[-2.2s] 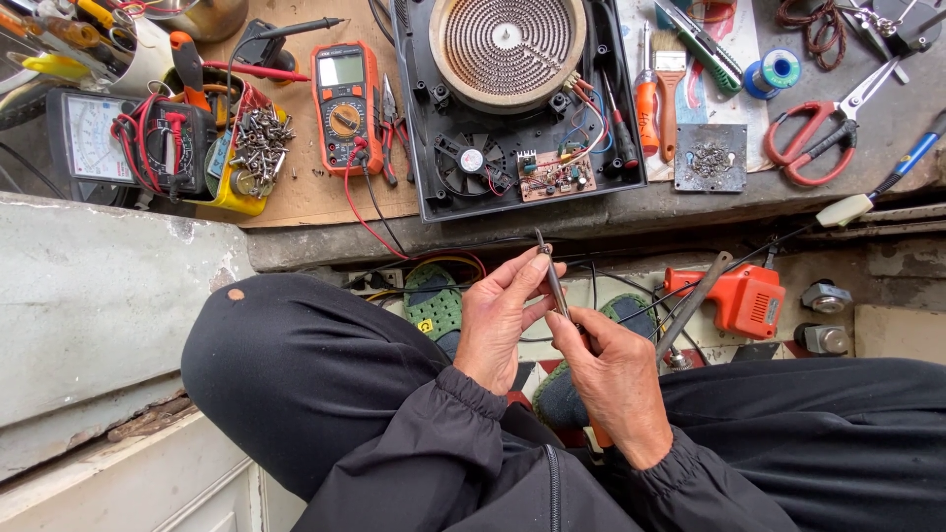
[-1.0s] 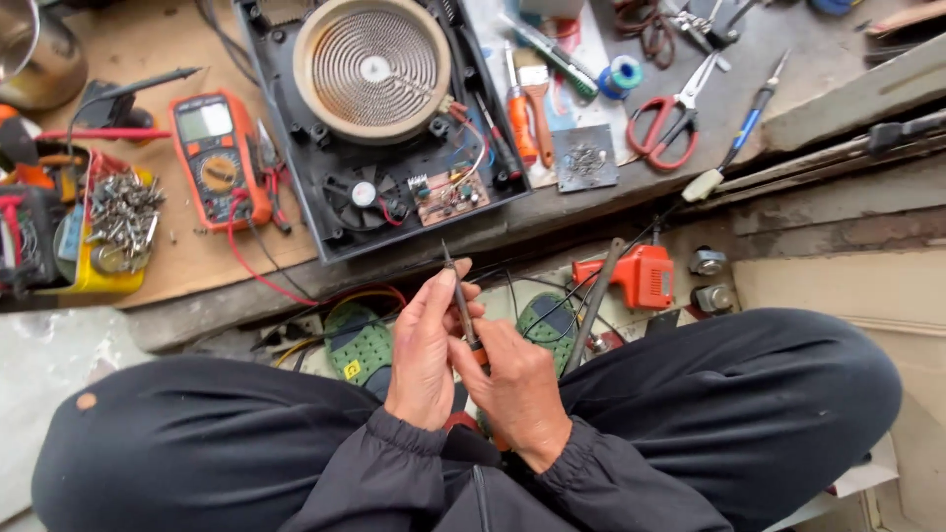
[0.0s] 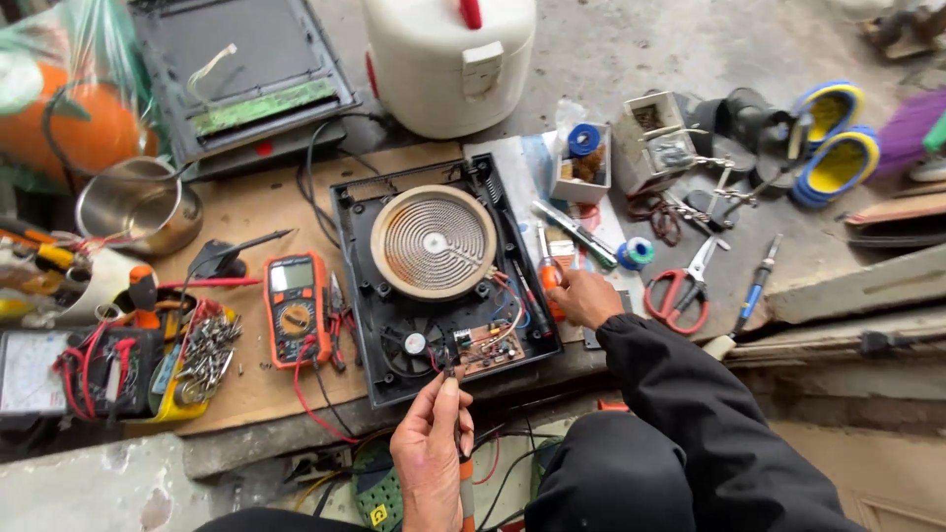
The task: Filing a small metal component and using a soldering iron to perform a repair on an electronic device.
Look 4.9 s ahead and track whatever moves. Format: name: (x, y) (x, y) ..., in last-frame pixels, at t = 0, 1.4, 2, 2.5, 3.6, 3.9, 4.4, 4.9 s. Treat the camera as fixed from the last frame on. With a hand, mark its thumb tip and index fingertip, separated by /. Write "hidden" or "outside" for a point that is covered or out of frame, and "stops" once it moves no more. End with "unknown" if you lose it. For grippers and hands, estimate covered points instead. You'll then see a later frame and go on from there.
soldering iron with orange and grey handle: (466, 465) (492, 529) outside outside (483, 512) (483, 512) (483, 513) (469, 490)
orange-handled screwdriver: (550, 275) (603, 503) (597, 500) (598, 495) (593, 486) (600, 481) (603, 478) (608, 330)
left hand: (451, 388)/(462, 376) (484, 442)/(500, 420) (488, 447)/(497, 423) (490, 452)/(495, 422) (485, 459)/(481, 431) (485, 459)/(481, 431) (483, 458)/(481, 429) (449, 425)/(454, 396)
right hand: (555, 292)/(564, 301) outside/(620, 494) outside/(616, 492) outside/(613, 489) (611, 522)/(590, 468) (615, 530)/(595, 467) (612, 526)/(599, 469) (602, 358)/(606, 336)

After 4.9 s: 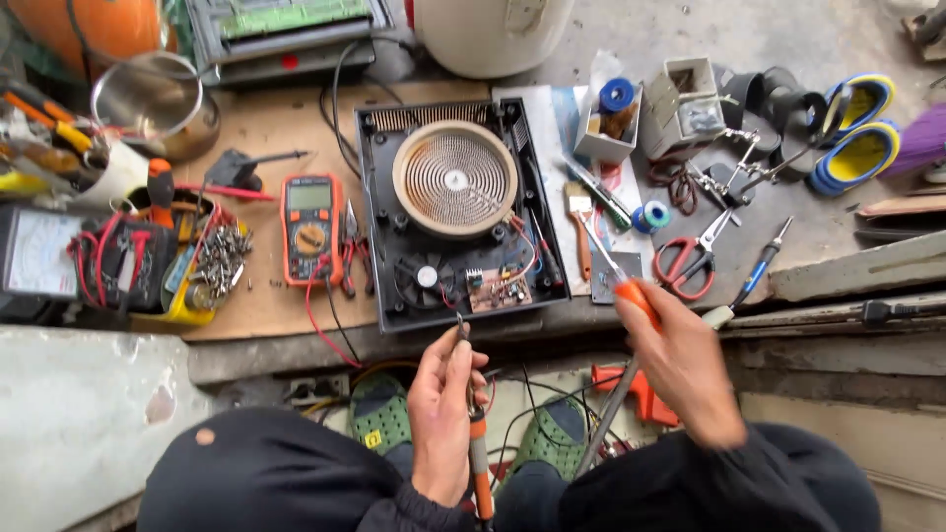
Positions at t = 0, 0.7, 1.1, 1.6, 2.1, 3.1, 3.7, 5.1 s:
soldering iron with orange and grey handle: (476, 417) (509, 400) (517, 411) (520, 409) (579, 393) (550, 378) (553, 361) (555, 360)
orange-handled screwdriver: (625, 287) (560, 231) stops
flat metal file: (609, 415) (609, 415) (609, 415) (609, 415) (609, 415) (639, 414) (633, 352) (618, 351)
left hand: (464, 354)/(469, 329) (479, 351)/(469, 326) (461, 348)/(473, 333) (465, 340)/(470, 333) (591, 347)/(569, 303) (572, 326)/(573, 329) (571, 330)/(568, 343) (575, 329)/(570, 350)
right hand: (622, 307)/(626, 289) (514, 416)/(500, 394) (519, 425)/(508, 399) (521, 426)/(508, 401) (558, 415)/(573, 381) (620, 414)/(622, 420) (613, 371)/(604, 352) (599, 376)/(596, 353)

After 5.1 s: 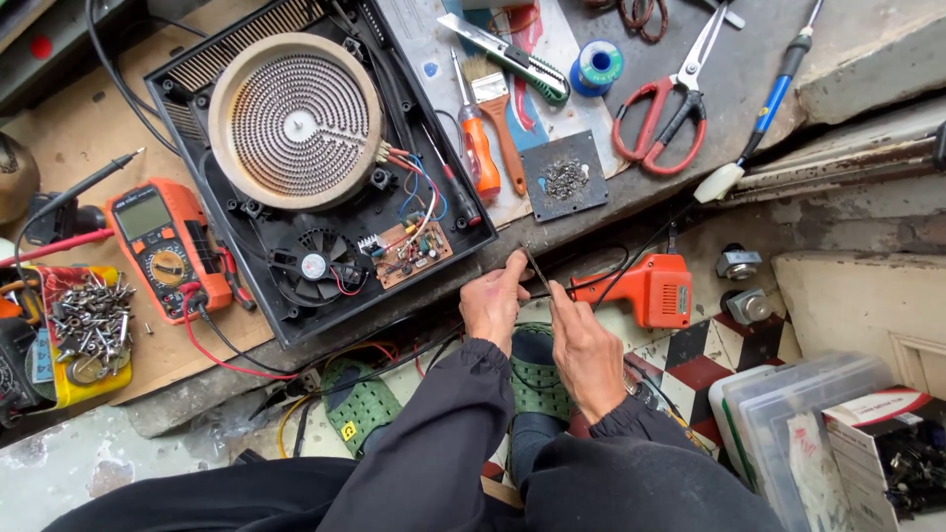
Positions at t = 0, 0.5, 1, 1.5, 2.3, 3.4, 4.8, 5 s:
flat metal file: (553, 293) (550, 283) (557, 283) (556, 278) (559, 299) (553, 284) (575, 301) (572, 293)
right hand: (557, 309)/(550, 281) (552, 296)/(546, 268) (564, 297)/(554, 274) (562, 290)/(554, 268) (562, 308)/(554, 284) (559, 299)/(553, 271) (580, 318)/(564, 309) (585, 313)/(572, 292)

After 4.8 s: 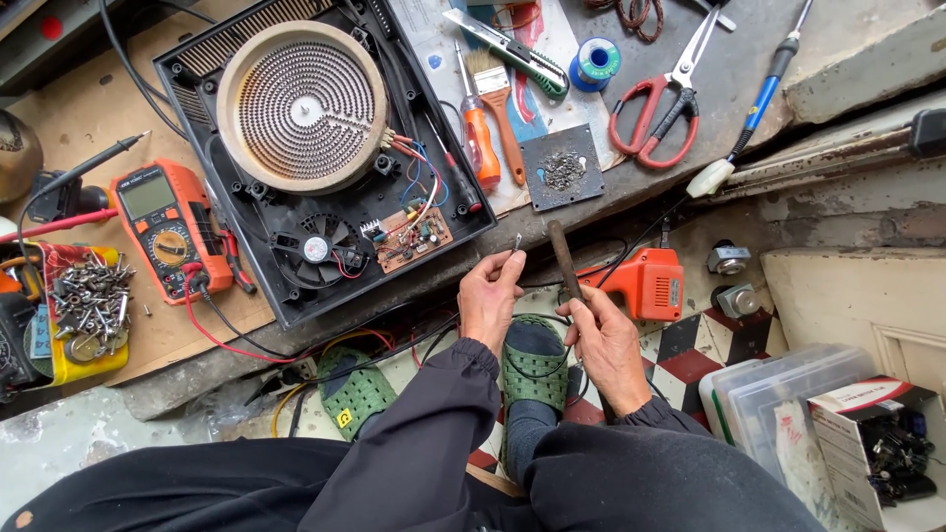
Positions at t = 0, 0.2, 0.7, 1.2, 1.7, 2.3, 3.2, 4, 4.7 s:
flat metal file: (571, 281) (568, 274) (549, 279) (551, 287) (543, 271) (551, 284) (536, 264) (555, 280) (555, 283)
right hand: (575, 302)/(560, 293) (579, 297)/(567, 277) (557, 297)/(546, 270) (559, 306)/(546, 276) (555, 296)/(541, 264) (561, 306)/(547, 273) (552, 286)/(537, 255) (569, 298)/(555, 272) (567, 298)/(550, 274)

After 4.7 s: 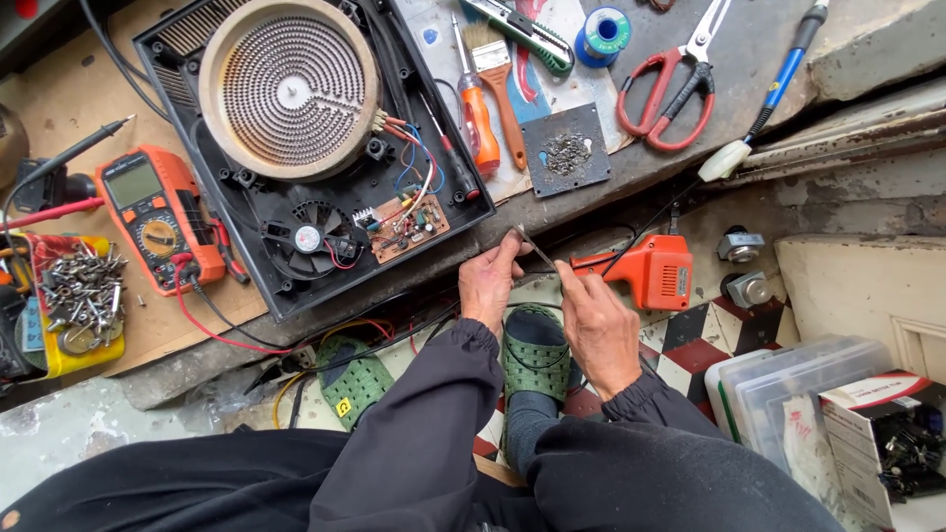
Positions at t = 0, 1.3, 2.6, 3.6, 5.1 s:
flat metal file: (560, 272) (555, 266) (561, 263) (551, 253) (552, 258)

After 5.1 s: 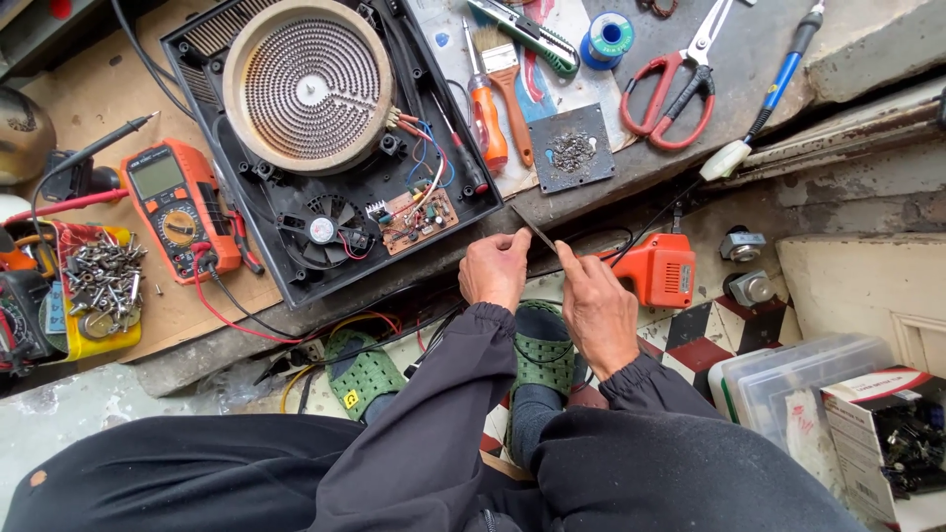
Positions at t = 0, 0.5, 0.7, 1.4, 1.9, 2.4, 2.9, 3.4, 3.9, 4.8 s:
flat metal file: (554, 248) (556, 251) (560, 260) (549, 250) (567, 274) (561, 262) (546, 243) (561, 257) (567, 253) (585, 252)
right hand: (573, 271)/(556, 241) (571, 277)/(556, 243) (577, 288)/(562, 255) (568, 277)/(552, 243) (582, 295)/(564, 263) (578, 284)/(562, 255) (565, 267)/(548, 237) (579, 280)/(562, 249) (584, 269)/(563, 241) (607, 275)/(589, 248)

